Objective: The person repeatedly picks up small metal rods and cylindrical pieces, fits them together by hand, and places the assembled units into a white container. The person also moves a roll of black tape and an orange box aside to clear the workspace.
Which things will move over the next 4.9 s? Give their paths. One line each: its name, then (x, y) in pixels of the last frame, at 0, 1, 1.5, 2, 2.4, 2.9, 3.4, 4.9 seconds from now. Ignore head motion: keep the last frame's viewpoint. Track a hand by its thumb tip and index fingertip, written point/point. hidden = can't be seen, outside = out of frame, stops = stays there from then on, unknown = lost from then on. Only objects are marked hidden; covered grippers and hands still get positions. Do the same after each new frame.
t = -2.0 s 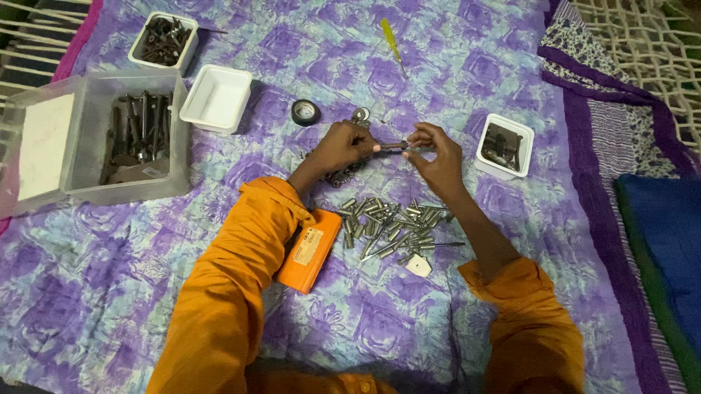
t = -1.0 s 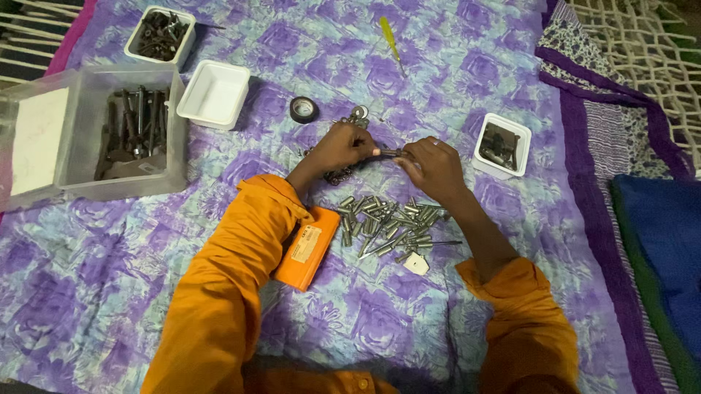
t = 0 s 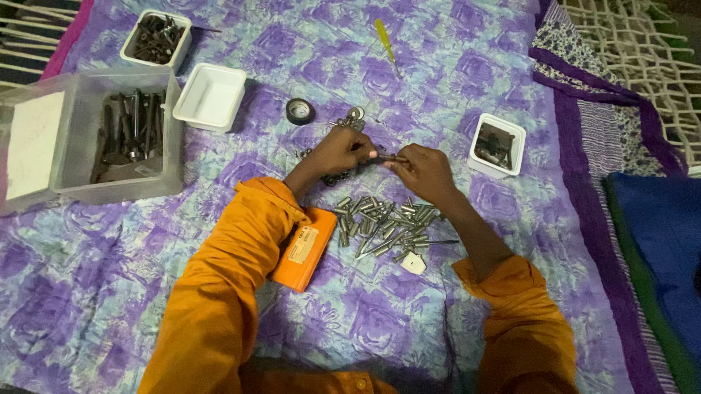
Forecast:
left hand: (375, 155)/(372, 154) (374, 154)/(373, 156) (370, 153)/(375, 154) (368, 150)/(381, 135) (371, 155)/(382, 141) (367, 156)/(380, 143) (373, 154)/(382, 140) (359, 156)/(362, 148)
right hand: (390, 164)/(403, 163) (388, 163)/(398, 162) (387, 165)/(395, 161) (383, 165)/(390, 163) (387, 162)/(388, 168) (392, 160)/(396, 166) (386, 164)/(397, 161) (394, 158)/(403, 163)

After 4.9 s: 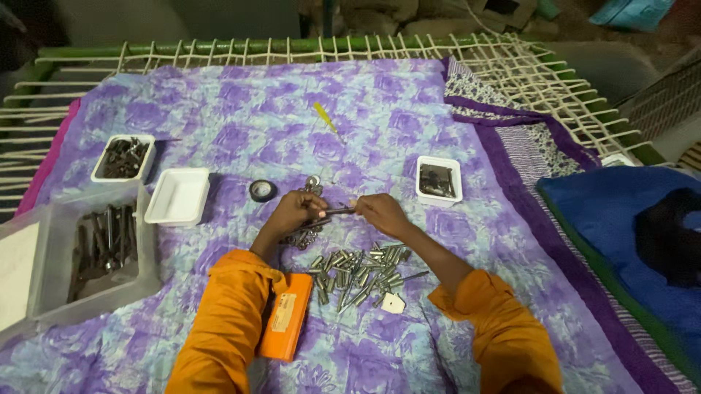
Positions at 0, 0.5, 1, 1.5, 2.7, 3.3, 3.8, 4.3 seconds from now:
right hand: (353, 211)/(362, 214) (351, 207)/(360, 213) (350, 210)/(362, 211) (345, 217)/(363, 213) (346, 213)/(360, 211) (344, 212)/(360, 212) (343, 221)/(362, 213) (344, 224)/(361, 213)

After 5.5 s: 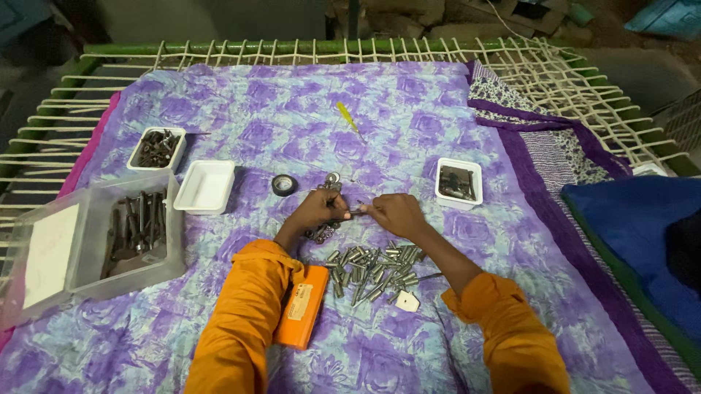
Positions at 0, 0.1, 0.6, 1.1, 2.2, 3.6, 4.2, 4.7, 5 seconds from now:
right hand: (361, 211)/(379, 212) (360, 219)/(381, 214) (358, 222)/(381, 213) (358, 213)/(379, 214) (362, 215)/(370, 208) (360, 220)/(372, 211) (359, 220)/(374, 214) (365, 207)/(371, 209) (375, 207)/(369, 203)

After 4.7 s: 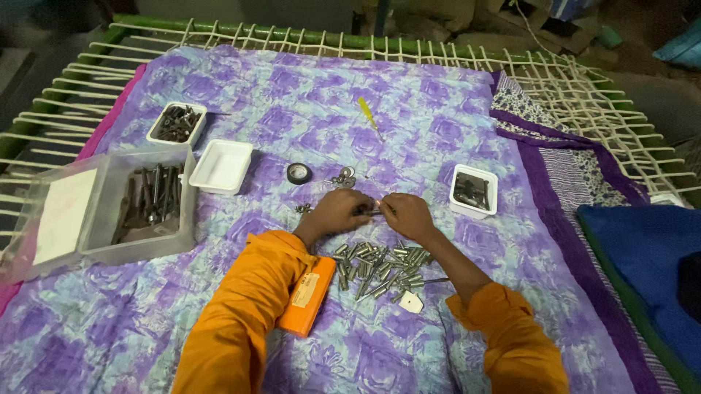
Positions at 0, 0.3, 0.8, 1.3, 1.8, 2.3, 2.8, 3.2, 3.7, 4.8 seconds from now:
long dark metal bolt: (372, 212) (376, 203) (380, 204) (378, 202) (377, 201) (165, 206) hidden hidden hidden hidden
left hand: (369, 222)/(370, 208) (371, 208)/(365, 201) (376, 205)/(365, 202) (376, 199)/(363, 205) (377, 195)/(364, 205) (169, 160)/(154, 158) (130, 185)/(126, 179) (209, 181)/(205, 172) (346, 253)/(340, 241) (336, 246)/(338, 234)
right hand: (378, 205)/(384, 207) (389, 205)/(383, 200) (387, 209)/(388, 201) (383, 210)/(385, 203) (383, 208)/(386, 203) (379, 211)/(389, 205) (368, 214)/(381, 218) (367, 216)/(379, 221) (358, 257)/(350, 236) (361, 241)/(361, 233)

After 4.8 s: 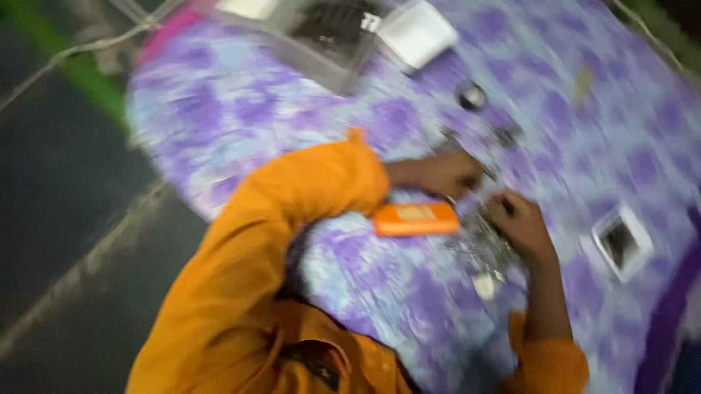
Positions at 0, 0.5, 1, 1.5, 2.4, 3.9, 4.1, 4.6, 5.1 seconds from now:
long dark metal bolt: (485, 166) (485, 166) (485, 166) (485, 166) (482, 167) (503, 141) (503, 143) (503, 155) (494, 155)
left hand: (460, 195)/(470, 186) (485, 194)/(504, 199) (475, 188)/(485, 193) (495, 175)/(504, 178) (466, 154)/(466, 153) (492, 140)/(473, 155) (495, 142)/(475, 156) (496, 153)/(478, 161) (485, 154)/(480, 154)
right hand: (487, 211)/(491, 203) (522, 221)/(513, 223) (507, 208)/(497, 215) (521, 200)/(505, 212) (516, 191)/(514, 189) (502, 192)/(501, 184) (506, 194)/(501, 187) (504, 185)/(504, 176) (503, 177)/(505, 171)

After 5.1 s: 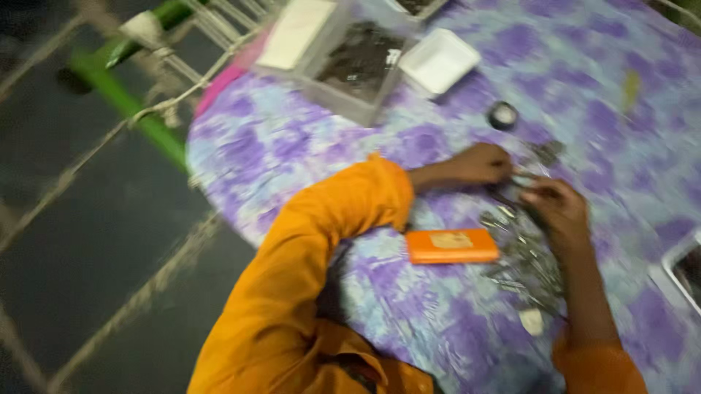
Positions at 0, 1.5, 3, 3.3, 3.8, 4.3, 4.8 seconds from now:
long dark metal bolt: (521, 175) (532, 176) stops
left hand: (511, 174)/(506, 175) (524, 180)/(510, 175) (525, 170)/(516, 172) (523, 175)/(515, 175) (524, 174)/(514, 174) (518, 171)/(510, 173) (516, 173)/(509, 173)
right hand: (531, 197)/(533, 191) (550, 186)/(545, 187) (548, 188)/(552, 184) (549, 188)/(551, 185) (552, 186)/(552, 180) (548, 186)/(550, 176) (544, 186)/(543, 181)

